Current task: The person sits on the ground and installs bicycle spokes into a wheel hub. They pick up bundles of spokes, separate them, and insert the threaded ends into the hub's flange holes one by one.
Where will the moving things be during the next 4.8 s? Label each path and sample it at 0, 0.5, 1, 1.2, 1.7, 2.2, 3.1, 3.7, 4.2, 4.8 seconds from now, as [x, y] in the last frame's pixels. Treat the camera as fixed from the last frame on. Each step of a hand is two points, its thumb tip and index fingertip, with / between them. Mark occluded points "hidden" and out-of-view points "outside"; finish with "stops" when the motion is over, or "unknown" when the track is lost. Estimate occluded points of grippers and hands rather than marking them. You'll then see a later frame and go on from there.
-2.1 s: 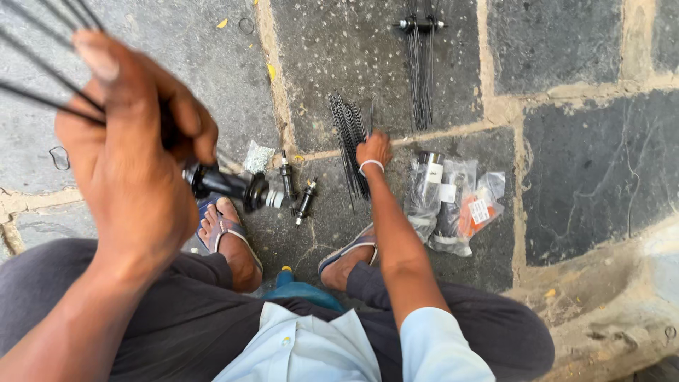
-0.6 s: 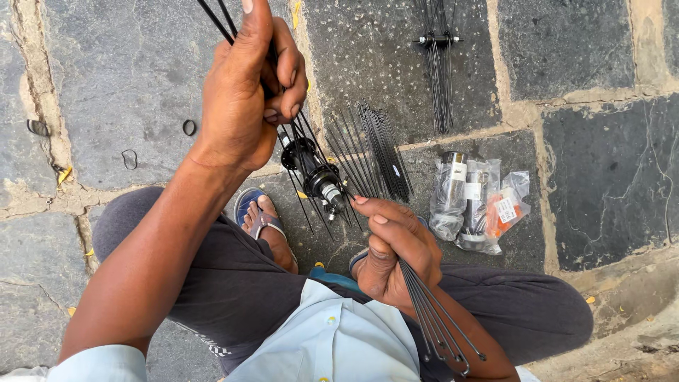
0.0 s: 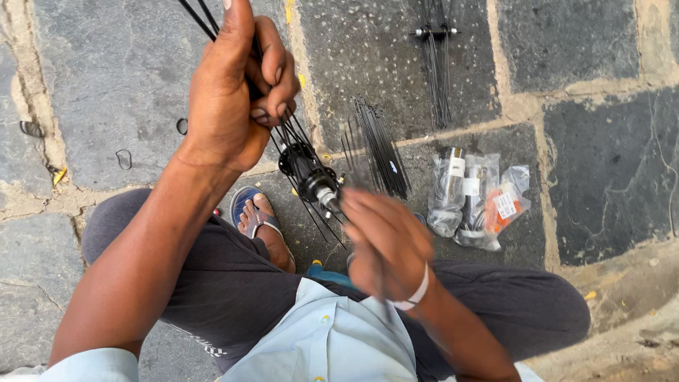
black wheel hub with spokes: [308, 173] [312, 179] [313, 168] [306, 174] [304, 172] [311, 167] [295, 123] [299, 119] [298, 101] [298, 100]
bundle of black spokes: [369, 239] [458, 236] [497, 204] [507, 276] [391, 201] [516, 263] [525, 122] [480, 89] [473, 77] [420, 81]
left hand: [226, 4]/[267, 82] [221, 11]/[261, 89] outside/[245, 76] [193, 0]/[248, 77] [188, 2]/[242, 62] outside/[227, 54] outside/[179, 18] outside/[177, 17] outside/[171, 17] outside/[171, 16]
right hand: [348, 215]/[352, 203] [472, 254]/[475, 227] [549, 233]/[525, 206] [531, 283]/[524, 262] [387, 202]/[379, 185] [529, 258]/[513, 228] [617, 114]/[614, 85] [492, 68]/[522, 61] [465, 7]/outside [441, 17]/[469, 0]

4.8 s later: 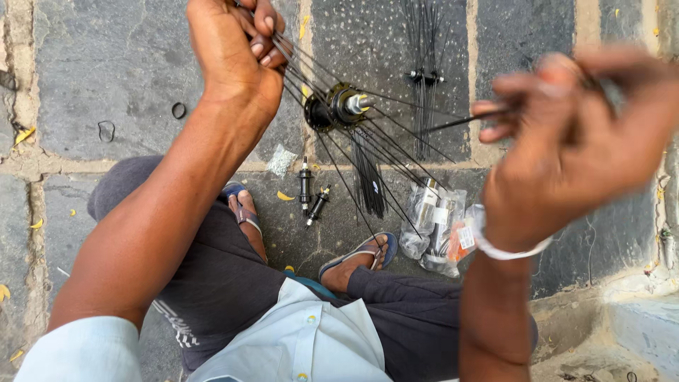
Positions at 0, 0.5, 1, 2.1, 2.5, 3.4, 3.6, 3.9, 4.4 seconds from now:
black wheel hub with spokes: [336, 107] [341, 94] [339, 101] [346, 116] [308, 114] [303, 108] [306, 119] [311, 125] [310, 116]
bundle of black spokes: [509, 111] [523, 107] [500, 86] [403, 107] hidden hidden hidden hidden hidden
pair of black spokes: hidden hidden hidden hidden hidden [380, 141] [484, 81] [499, 203] [483, 167]
left hand: outside/[244, 5] outside/[243, 3] outside/[252, 9] outside/[261, 10] outside/[232, 27] outside/[277, 13] outside/[286, 10] outside/[285, 14] outside/[277, 18]
right hand: [549, 72]/[558, 65] [588, 88]/[562, 81] [565, 67]/[573, 57] [399, 115]/[407, 94] [406, 117]/[404, 125] [384, 131]/[381, 127] [521, 101]/[505, 82] [561, 234]/[537, 203] [553, 174]/[524, 154]

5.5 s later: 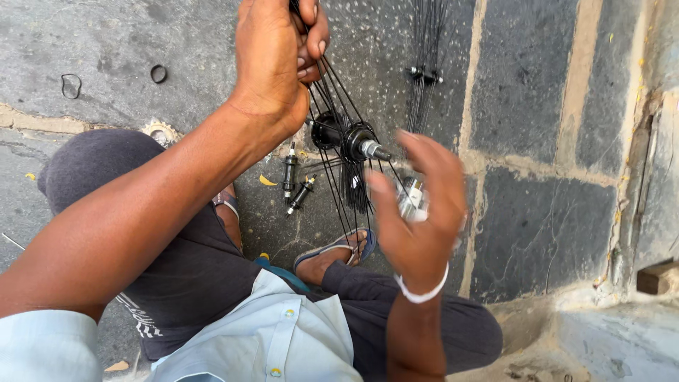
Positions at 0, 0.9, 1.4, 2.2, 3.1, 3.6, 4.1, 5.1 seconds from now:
black wheel hub with spokes: [346, 137] [341, 65] [365, 93] [338, 135] [347, 145] [316, 84] [329, 55] [371, 159]
single black spoke: hidden hidden [538, 163] [470, 182] hidden hidden hidden hidden
bundle of black spokes: hidden hidden hidden hidden hidden hidden [347, 146] [497, 297]
left hand: outside/[303, 14] outside/[277, 45] outside/[300, 21] outside/[297, 20] outside/[309, 20] outside/[291, 17] outside/[305, 6] outside/[352, 62]
right hand: [381, 172]/[405, 143] [358, 153]/[370, 142] [561, 159]/[561, 154] [428, 166]/[437, 166] [386, 144]/[432, 79] [348, 148]/[354, 151] [346, 154]/[352, 151] [501, 281]/[504, 271]

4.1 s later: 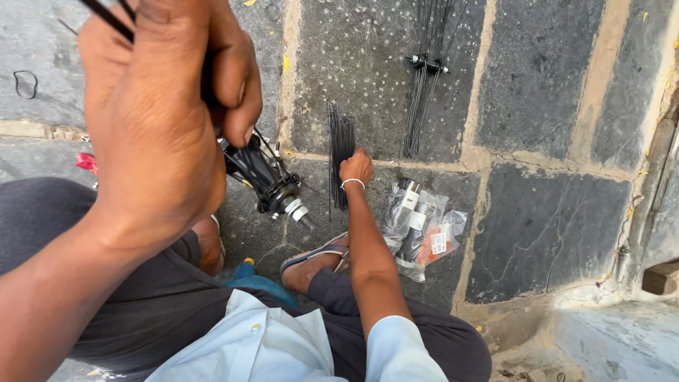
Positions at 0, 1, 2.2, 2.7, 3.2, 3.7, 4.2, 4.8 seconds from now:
black wheel hub with spokes: [261, 178] [334, 307] [319, 273] [305, 244] [298, 229] [295, 200] [304, 192] [302, 176]
bundle of black spokes: [351, 149] outside outside outside outside [542, 324] [584, 357] [625, 360]
left hand: [162, 8]/[223, 97] [308, 93]/[293, 197] [247, 14]/[253, 144] outside/[233, 104] outside/[226, 78] outside/[208, 50] outside/[219, 37] outside/[185, 28]
right hand: [350, 158]/[356, 155] outside outside outside outside/[462, 364] [503, 309]/[503, 301] [570, 349]/[569, 332] [616, 351]/[614, 331]

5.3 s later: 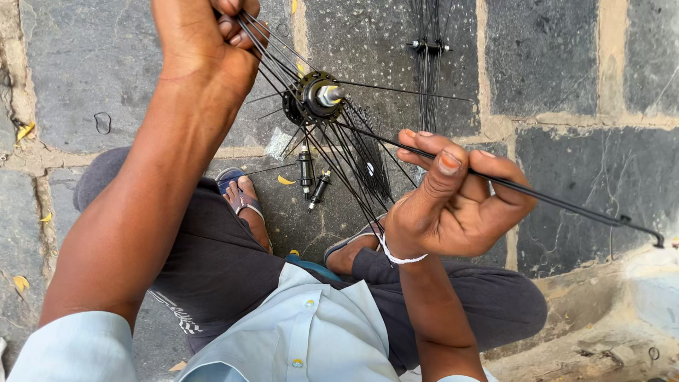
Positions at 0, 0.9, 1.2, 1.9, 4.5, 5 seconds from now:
bundle of black spokes: [493, 179] [499, 187] [489, 179] [552, 252] [441, 223] [361, 128]
right hand: [459, 153]/[484, 157] [478, 162]/[504, 165] [450, 151]/[474, 156] [600, 247]/[609, 224] [381, 171]/[406, 163] [313, 113]/[325, 103]

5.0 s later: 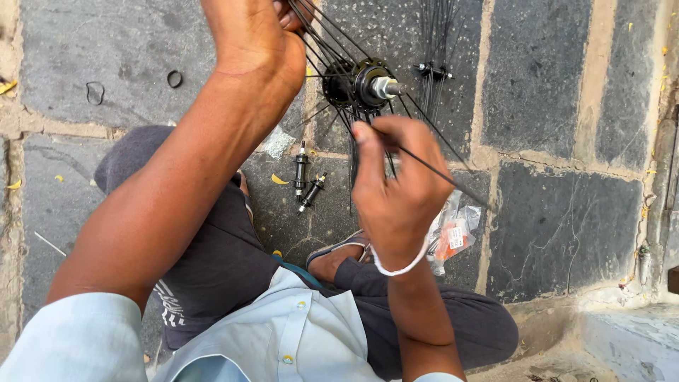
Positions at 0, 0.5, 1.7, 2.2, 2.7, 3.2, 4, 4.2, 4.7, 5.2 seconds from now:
black wheel hub with spokes: hidden [343, 105] [324, 113] [322, 118] [321, 114] [325, 117] [337, 117] [337, 116] [333, 122] [328, 65]
few black spokes: hidden hidden [515, 232] [409, 204] [411, 202] [413, 203] hidden hidden hidden hidden
right hand: [369, 134]/[384, 128] [491, 87]/[484, 86] [567, 255]/[595, 212] [427, 225]/[440, 203] [438, 220]/[446, 200] [411, 202]/[419, 183] [363, 145]/[389, 100] [345, 143]/[378, 90] [332, 156]/[358, 97] [365, 153]/[373, 152]

